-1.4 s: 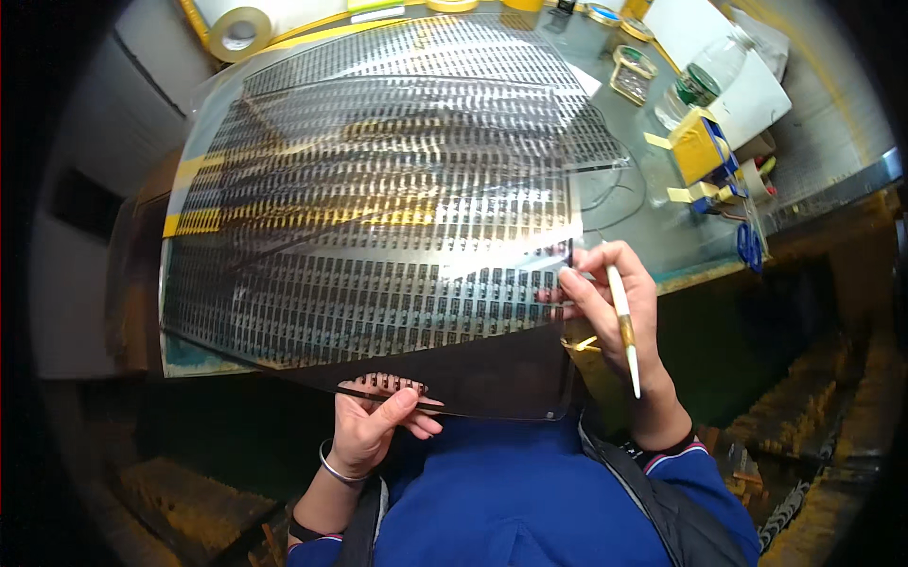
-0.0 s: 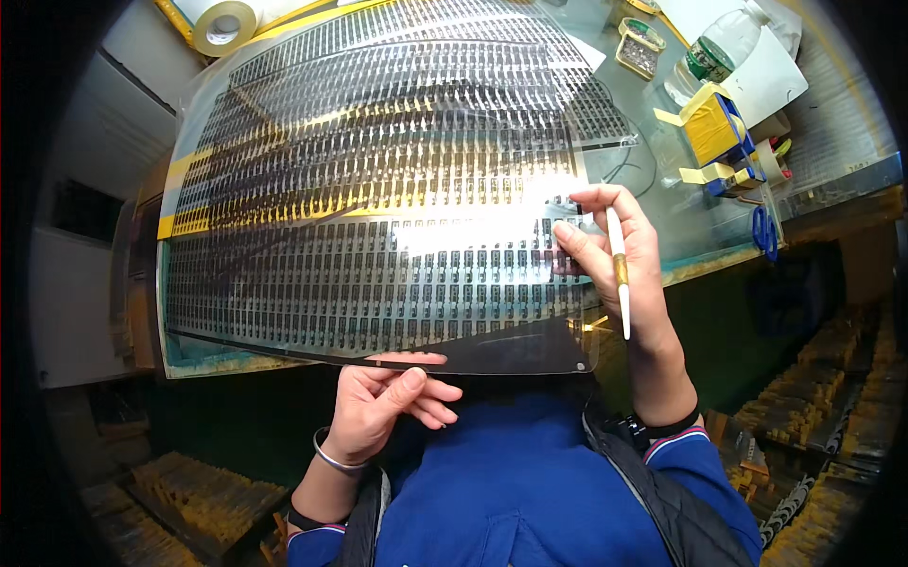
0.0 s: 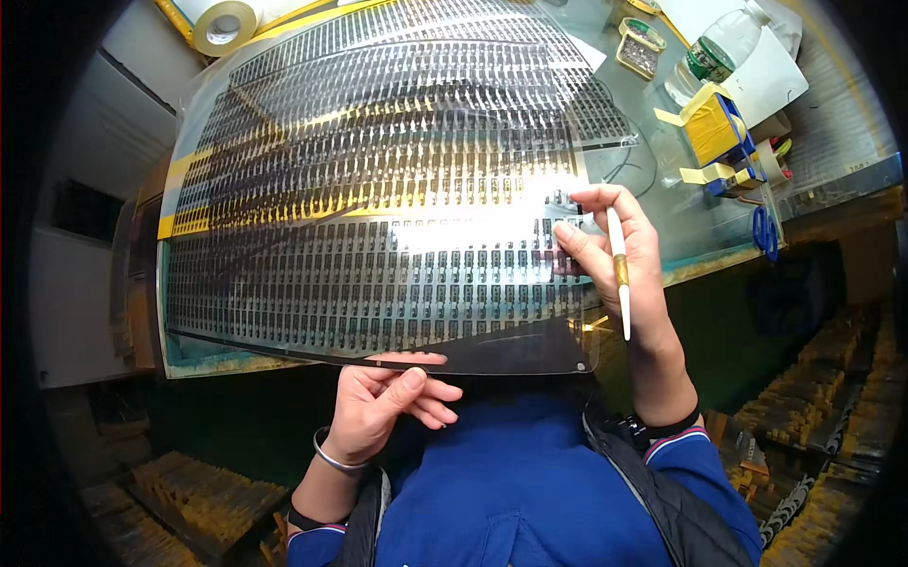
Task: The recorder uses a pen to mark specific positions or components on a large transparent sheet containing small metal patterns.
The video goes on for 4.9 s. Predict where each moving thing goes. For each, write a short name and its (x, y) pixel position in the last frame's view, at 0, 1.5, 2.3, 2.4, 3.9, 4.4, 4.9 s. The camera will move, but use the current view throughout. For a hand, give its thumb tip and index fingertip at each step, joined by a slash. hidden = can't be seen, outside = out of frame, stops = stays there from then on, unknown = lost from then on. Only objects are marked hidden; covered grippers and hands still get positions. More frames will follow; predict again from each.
white pen-like tool with brown band: (620, 266) (628, 285) (624, 428) (641, 399) (649, 274) (614, 377) (643, 269)
large transparent sheet with dark patterns: (380, 198) (385, 197) (390, 201) (389, 204) (405, 217) (393, 224) (375, 180)
left hand: (412, 369)/(437, 356) (416, 350)/(397, 290) (420, 384)/(404, 334) (416, 384)/(400, 335) (209, 373)/(221, 386) (209, 378)/(214, 373) (194, 362)/(195, 344)
right hand: (559, 229)/(572, 195) (538, 272)/(544, 271) (568, 464)/(537, 446) (587, 424)/(552, 407) (612, 238)/(606, 204) (546, 401)/(519, 391) (601, 232)/(595, 207)

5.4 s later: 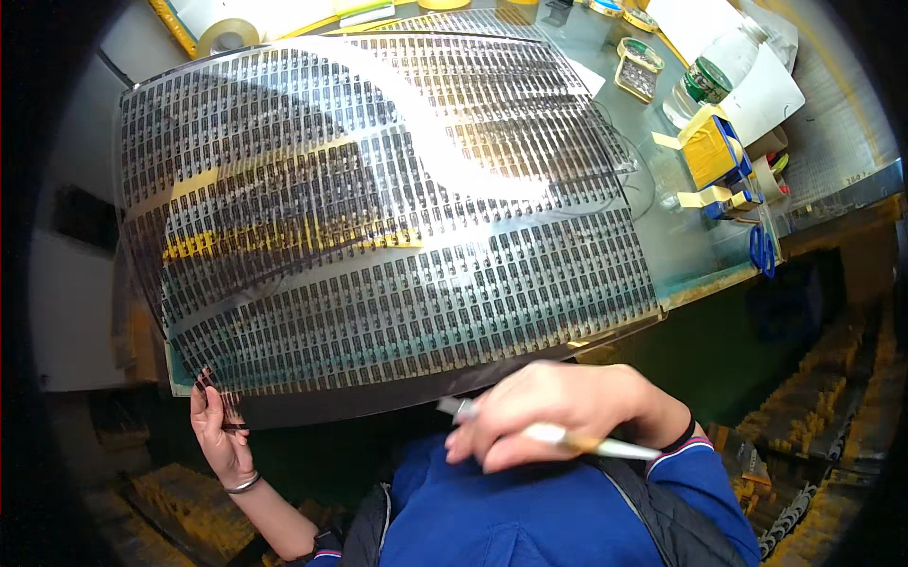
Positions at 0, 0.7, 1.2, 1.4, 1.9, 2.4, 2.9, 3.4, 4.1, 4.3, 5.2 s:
white pen-like tool with brown band: (563, 438) (614, 291) (614, 296) (610, 293) (612, 293) (696, 233) (649, 350) (738, 240) (488, 381) (484, 352) (476, 347)
large transparent sheet with dark patterns: (372, 196) (399, 234) (396, 232) (396, 230) (395, 229) (385, 227) (347, 216) (319, 214) (352, 226) (353, 224) (371, 228)
left hand: (206, 389)/(205, 373) (212, 391)/(214, 374) (213, 393)/(214, 375) (213, 392)/(214, 374) (213, 394)/(214, 377) (208, 386)/(210, 372) (203, 388)/(204, 372) (211, 380)/(216, 356) (264, 355)/(257, 326) (271, 353)/(229, 325) (281, 354)/(279, 329)
right hand: (499, 459)/(492, 442) (540, 290)/(536, 281) (543, 293)/(534, 285) (546, 293)/(532, 285) (545, 290)/(532, 285) (634, 207)/(610, 197) (607, 336)/(569, 330) (715, 205)/(704, 185) (428, 397)/(396, 379) (411, 357)/(405, 347) (404, 361)/(415, 357)

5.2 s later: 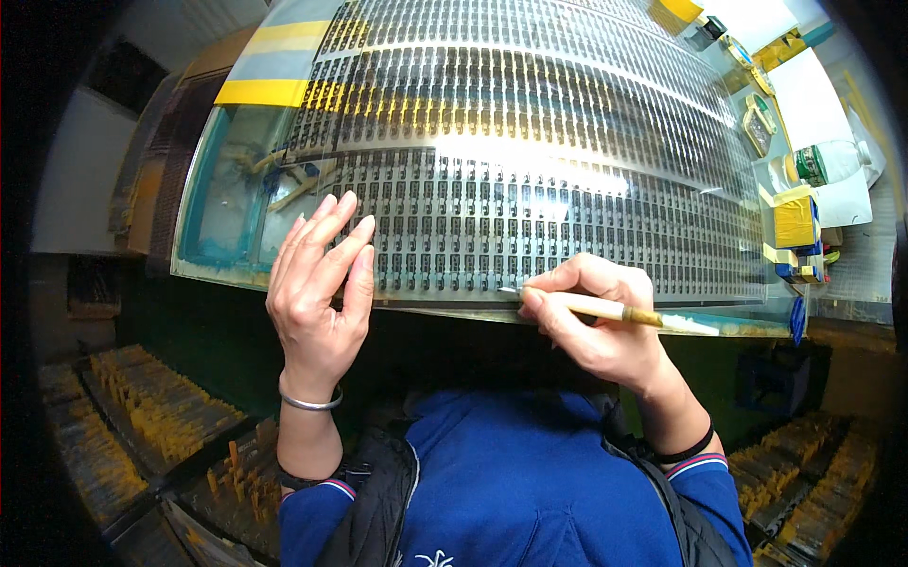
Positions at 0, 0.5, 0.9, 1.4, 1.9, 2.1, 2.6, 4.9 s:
white pen-like tool with brown band: (617, 310) (610, 325) (556, 433) (546, 407) (608, 268) (603, 284) (598, 287) (599, 303)
right hand: (529, 302)/(537, 301) (531, 333)/(537, 331) (517, 445)/(500, 416) (501, 412)/(482, 379) (524, 250)/(519, 245) (522, 264)/(518, 258) (515, 274)/(511, 266) (515, 312)/(505, 297)

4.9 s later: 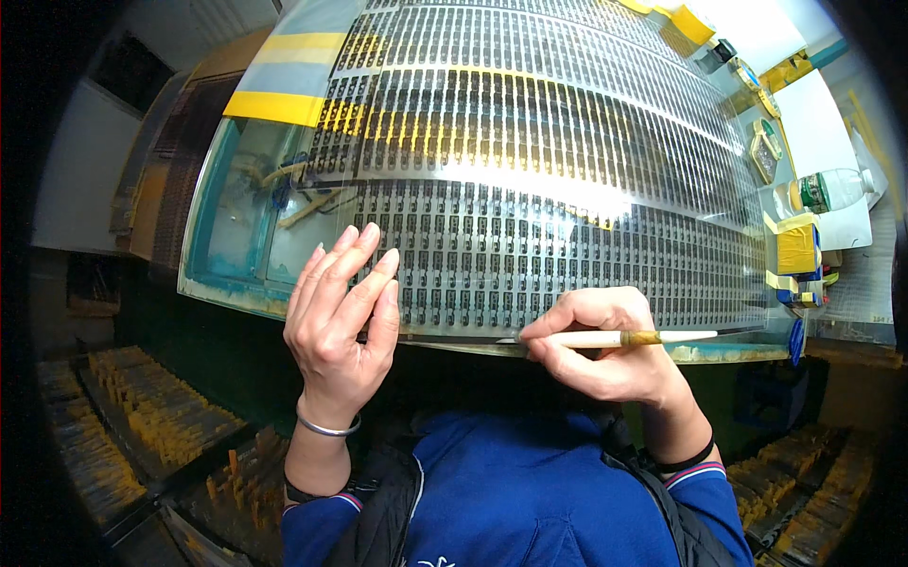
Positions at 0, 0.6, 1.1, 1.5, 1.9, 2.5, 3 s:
white pen-like tool with brown band: (616, 339) (599, 323) (680, 281) (640, 399) (636, 341) (702, 329) (708, 330)
right hand: (536, 346)/(526, 331) (521, 318)/(512, 307) (656, 206)/(650, 179) (582, 407)/(536, 383) (571, 320)/(570, 310) (639, 311)/(633, 306) (644, 320)/(637, 314)

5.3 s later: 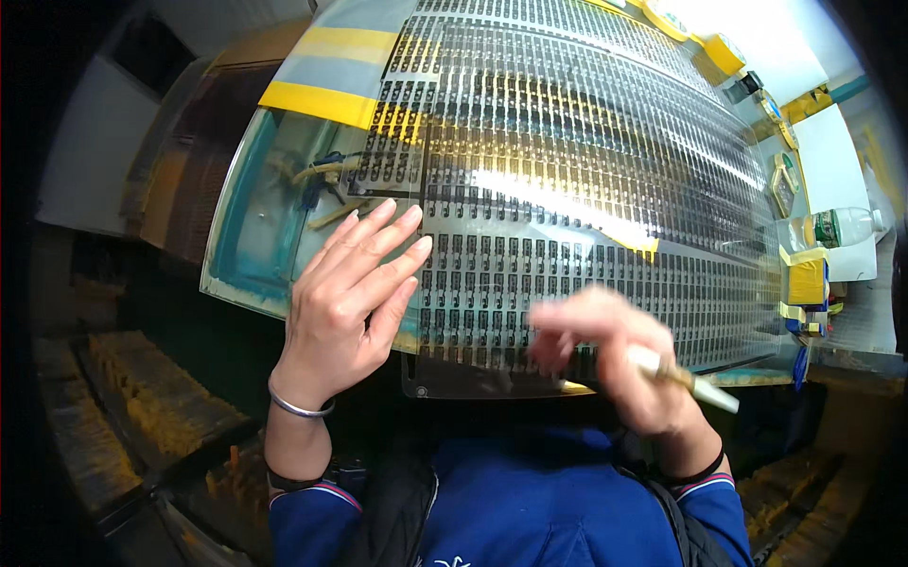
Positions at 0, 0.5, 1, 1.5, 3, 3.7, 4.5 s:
white pen-like tool with brown band: (661, 367) (623, 332) (625, 329) (613, 308) (628, 383) (604, 362) (604, 341)
right hand: (573, 359)/(535, 335) (541, 320)/(536, 309) (543, 319)/(539, 313) (534, 295)/(529, 284) (564, 355)/(523, 330) (519, 362)/(516, 352) (524, 333)/(515, 324)

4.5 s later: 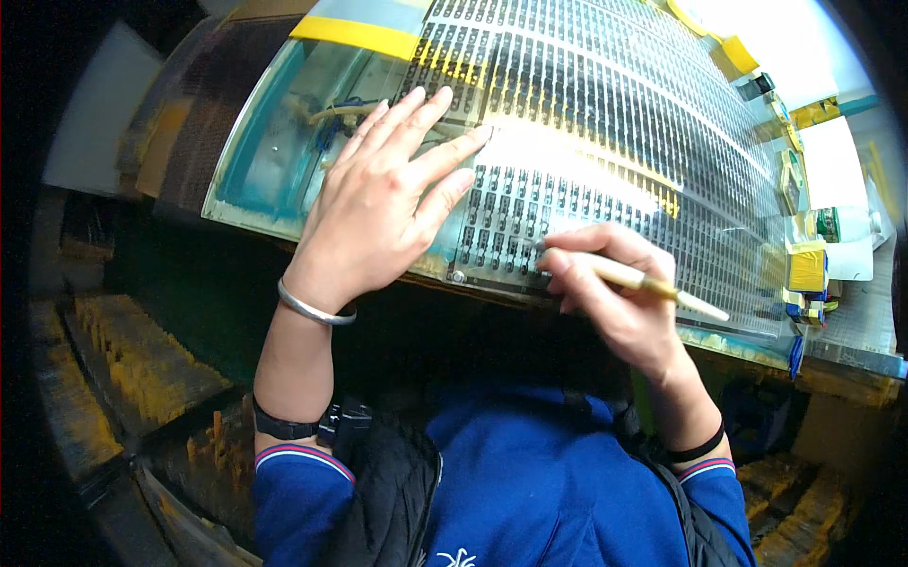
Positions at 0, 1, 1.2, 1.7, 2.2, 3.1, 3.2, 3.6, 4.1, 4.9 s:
white pen-like tool with brown band: (636, 279) (597, 370) (660, 299) (687, 336) (658, 401) (651, 333) (635, 378) (755, 340) (691, 344) (688, 340)
large transparent sheet with dark patterns: (648, 170) (651, 173) (647, 177) (668, 185) (683, 186) (669, 203) (668, 205) (675, 201) (691, 194) hidden
left hand: (461, 177)/(477, 129) (419, 186)/(460, 144) (426, 186)/(466, 142) (428, 172)/(451, 129) (432, 178)/(455, 127) (436, 217)/(457, 185) (435, 216)/(458, 184) (429, 191)/(446, 157) (438, 178)/(445, 115) unknown
right hand: (556, 268)/(545, 260) (541, 385)/(526, 364) (587, 291)/(579, 288) (628, 347)/(590, 344) (614, 407)/(596, 379) (616, 323)/(624, 286) (599, 374)/(601, 338) (710, 332)/(698, 305) (662, 336)/(664, 296) (663, 332)/(661, 299)

